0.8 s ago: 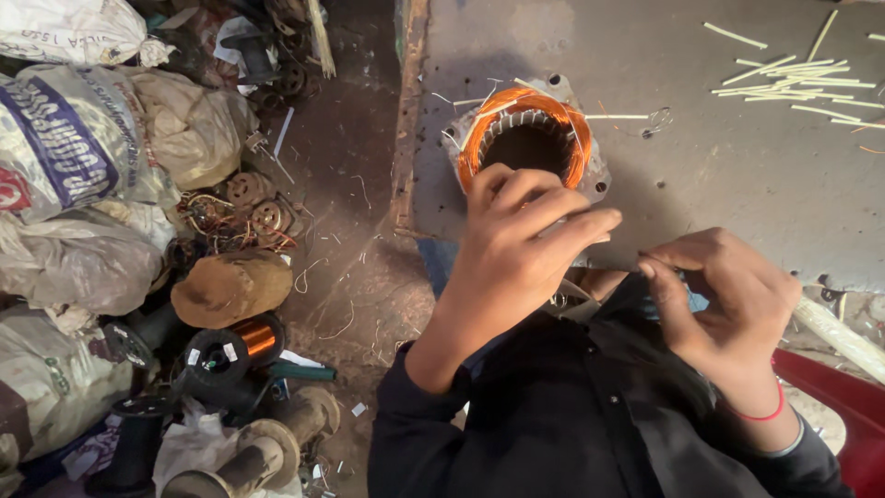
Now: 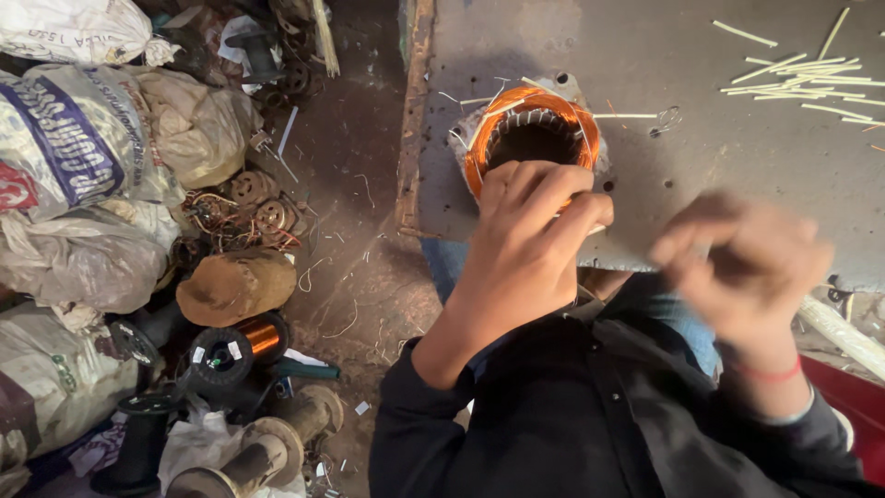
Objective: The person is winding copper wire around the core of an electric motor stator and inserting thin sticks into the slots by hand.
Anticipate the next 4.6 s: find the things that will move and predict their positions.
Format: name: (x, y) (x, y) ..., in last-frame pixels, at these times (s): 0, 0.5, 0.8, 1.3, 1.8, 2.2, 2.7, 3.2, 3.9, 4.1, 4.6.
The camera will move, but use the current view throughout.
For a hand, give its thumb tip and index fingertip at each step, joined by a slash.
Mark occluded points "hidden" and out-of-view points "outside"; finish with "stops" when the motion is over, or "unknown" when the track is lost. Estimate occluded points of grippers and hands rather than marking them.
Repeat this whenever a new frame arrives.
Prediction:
thin copper wire end: (606, 262) (589, 263) (590, 266) (611, 228) (621, 227) (612, 228) (620, 231) (631, 264) (634, 227) (632, 249) (622, 261)
left hand: (583, 224)/(599, 218) (585, 225)/(597, 212) (591, 231)/(599, 213) (610, 234)/(604, 215) (602, 242)/(594, 223) (594, 226)/(600, 220) (602, 243)/(599, 224) (613, 246)/(606, 224) (620, 236)/(615, 216) (616, 232)/(618, 217) (612, 237)/(621, 218)
right hand: (650, 243)/(643, 240) (616, 256)/(616, 244) (618, 253)/(616, 247) (631, 226)/(632, 222) (630, 233)/(619, 226) (626, 230)/(624, 222) (629, 240)/(625, 232) (664, 284)/(658, 270) (648, 235)/(646, 224) (666, 244)/(656, 244) (650, 245)/(639, 238)

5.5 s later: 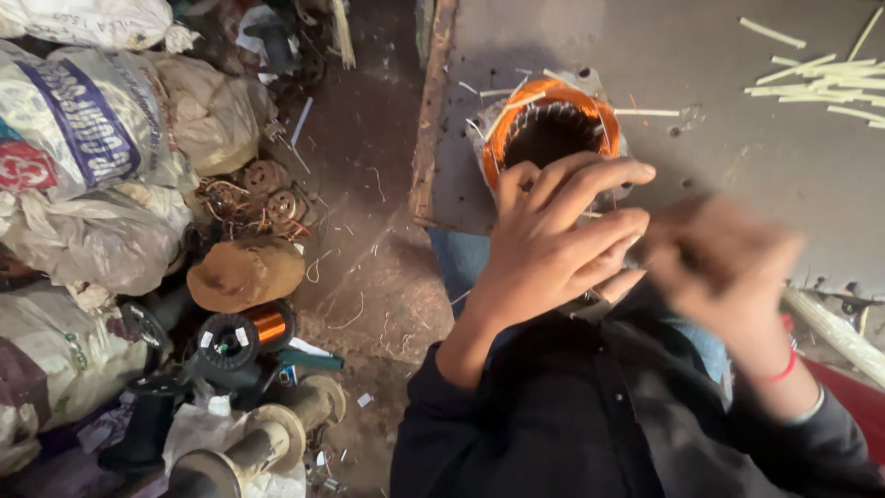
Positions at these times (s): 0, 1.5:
thin copper wire end: (639, 238) (616, 227)
left hand: (633, 245)/(637, 228) (582, 226)/(594, 200)
right hand: (652, 241)/(655, 233) (638, 228)/(646, 240)

